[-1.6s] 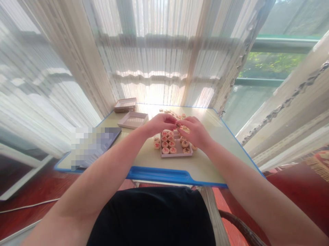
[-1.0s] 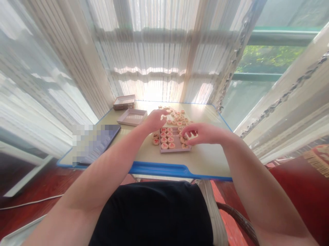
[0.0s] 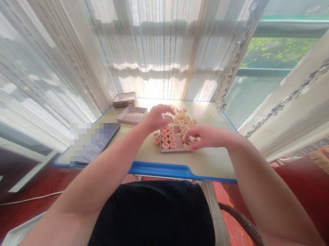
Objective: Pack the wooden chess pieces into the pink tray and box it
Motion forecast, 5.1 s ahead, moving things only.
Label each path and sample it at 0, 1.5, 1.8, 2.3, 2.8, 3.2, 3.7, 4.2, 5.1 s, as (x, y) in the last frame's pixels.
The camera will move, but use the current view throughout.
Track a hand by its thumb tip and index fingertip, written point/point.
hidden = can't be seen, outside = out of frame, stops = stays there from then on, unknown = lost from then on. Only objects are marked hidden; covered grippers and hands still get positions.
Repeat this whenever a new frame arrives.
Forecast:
round wooden chess piece with black character: hidden hidden hidden (191, 126) (192, 127) (192, 123) (180, 128) (179, 130) (178, 130)
left hand: (169, 118)/(174, 116) (159, 114)/(162, 116) (154, 115)/(161, 112) (154, 116)/(160, 114) (153, 115)/(159, 114) (153, 114)/(159, 114) (156, 115)/(160, 115) stops
right hand: (192, 148)/(186, 143) (191, 124)/(189, 120) (190, 125)/(188, 120) (190, 126)/(191, 125) (192, 129)/(193, 126) (191, 125)/(192, 124) (180, 131)/(179, 128) (179, 132)/(178, 130) (178, 133)/(176, 130)

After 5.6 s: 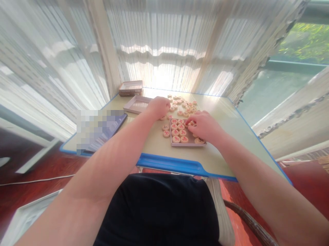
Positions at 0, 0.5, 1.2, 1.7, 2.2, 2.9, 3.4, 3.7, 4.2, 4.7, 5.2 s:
round wooden chess piece with black character: hidden hidden hidden hidden hidden hidden hidden (199, 117) (196, 117) (197, 118) (187, 120)
left hand: (167, 106)/(169, 109) (166, 106)/(169, 108) (166, 106)/(168, 107) (160, 103)/(168, 100) (165, 111)/(165, 111) (169, 110)/(172, 112) (166, 106)/(172, 106) (163, 108)/(171, 109) (167, 110)/(172, 113) stops
right hand: (190, 125)/(186, 125) (189, 124)/(186, 123) (187, 125)/(185, 124) (193, 118)/(189, 117) (205, 116)/(202, 115) (200, 118)/(196, 117) (203, 116)/(199, 111) (201, 116)/(197, 112) (197, 117)/(195, 116) (198, 118)/(197, 117) (188, 123)/(186, 120)

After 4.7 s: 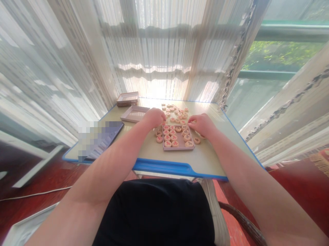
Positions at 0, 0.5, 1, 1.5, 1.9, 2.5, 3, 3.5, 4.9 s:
round wooden chess piece with black character: (189, 123) (179, 126) stops
round wooden chess piece with black character: hidden hidden hidden hidden hidden hidden hidden (167, 119) (181, 120)
left hand: (160, 118)/(165, 120) (161, 119)/(165, 120) (160, 119)/(165, 120) (160, 119)/(165, 120) (160, 116)/(165, 116) (158, 118)/(164, 114) (162, 118)/(164, 117) (167, 120)/(164, 122) (177, 117)/(178, 116)
right hand: (189, 123)/(188, 123) (180, 129)/(178, 126) (180, 130)/(177, 128) (179, 129)/(176, 129) (183, 125)/(180, 124) (195, 121)/(193, 118) (191, 120)/(188, 118) (188, 122)/(187, 118) (181, 124)/(179, 120)

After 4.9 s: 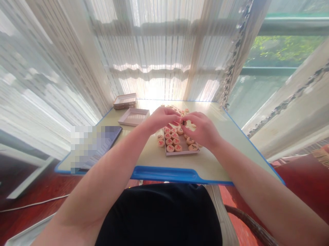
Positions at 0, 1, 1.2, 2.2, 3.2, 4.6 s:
round wooden chess piece with black character: (183, 122) (182, 137) stops
left hand: (178, 119)/(179, 118) (170, 110)/(168, 115) (170, 110)/(168, 116) (169, 111)/(168, 115) (166, 111)/(166, 115) (168, 114)/(166, 118)
right hand: (183, 127)/(181, 122) (182, 139)/(181, 138) (182, 139)/(181, 138) (182, 136)/(180, 136) (179, 134)/(174, 134) (187, 123)/(186, 123)

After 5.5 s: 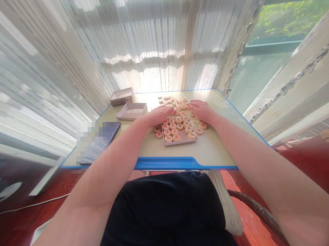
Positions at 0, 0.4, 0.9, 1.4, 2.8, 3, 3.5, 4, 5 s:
round wooden chess piece with black character: hidden hidden hidden hidden (191, 111) (191, 110) (191, 109) (191, 111) (178, 123)
left hand: (173, 108)/(174, 112) (170, 105)/(170, 113) (158, 106)/(162, 106) (162, 109)/(167, 107) (159, 109)/(163, 109) (160, 109)/(163, 110) (159, 110)/(163, 110) (160, 109)/(163, 111) (162, 110)/(163, 110)
right hand: (189, 106)/(186, 106) (189, 108)/(188, 107) (190, 110)/(188, 109) (190, 110)/(189, 107) (193, 109)/(190, 108) (191, 111)/(189, 109) (191, 112)/(190, 107) (191, 113)/(189, 109) (180, 125)/(177, 122)

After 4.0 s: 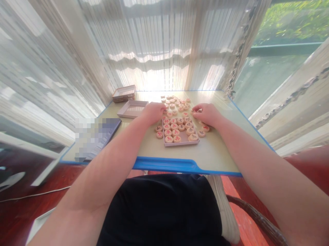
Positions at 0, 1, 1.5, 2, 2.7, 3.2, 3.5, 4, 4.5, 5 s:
round wooden chess piece with black character: (194, 112) (180, 124) stops
round wooden chess piece with black character: hidden hidden hidden hidden hidden hidden hidden hidden (189, 110) (202, 109)
right hand: (194, 114)/(193, 111) (182, 126)/(179, 123) (182, 127)/(179, 124) (182, 128)/(179, 124) (182, 127)/(179, 124) (195, 111)/(194, 105) (192, 108)/(194, 105) (189, 109)/(186, 108) (192, 107)/(188, 108) (203, 108)/(201, 107)

